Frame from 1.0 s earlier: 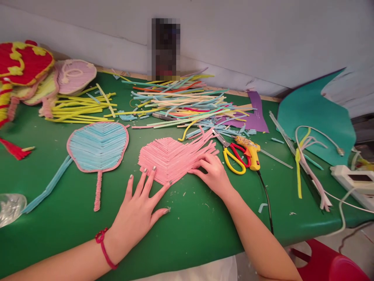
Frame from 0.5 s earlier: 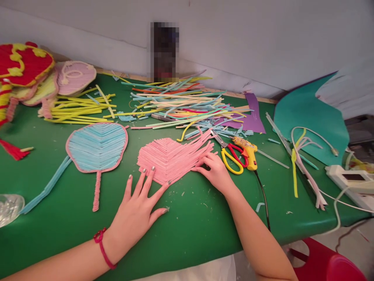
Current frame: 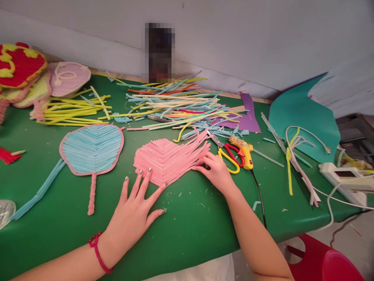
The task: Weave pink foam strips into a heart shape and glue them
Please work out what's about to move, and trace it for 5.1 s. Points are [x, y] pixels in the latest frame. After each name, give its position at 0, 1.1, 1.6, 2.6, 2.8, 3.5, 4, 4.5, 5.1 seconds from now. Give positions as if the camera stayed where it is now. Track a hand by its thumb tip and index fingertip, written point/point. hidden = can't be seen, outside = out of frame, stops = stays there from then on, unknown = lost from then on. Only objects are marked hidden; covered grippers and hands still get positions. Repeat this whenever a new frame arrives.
right hand: [193, 167]/[197, 167] [189, 170]/[189, 171] [190, 168]/[190, 171] [190, 166]/[192, 167] [190, 165]/[192, 167] [185, 172]/[186, 175] stops

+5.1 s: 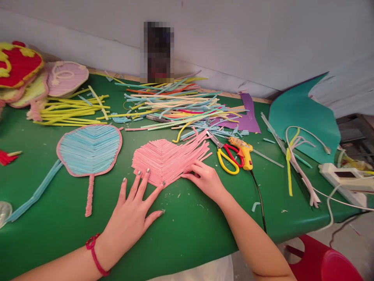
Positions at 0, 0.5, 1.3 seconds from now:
right hand: [182, 174]/[184, 176] [184, 173]/[186, 174] [189, 168]/[191, 169]

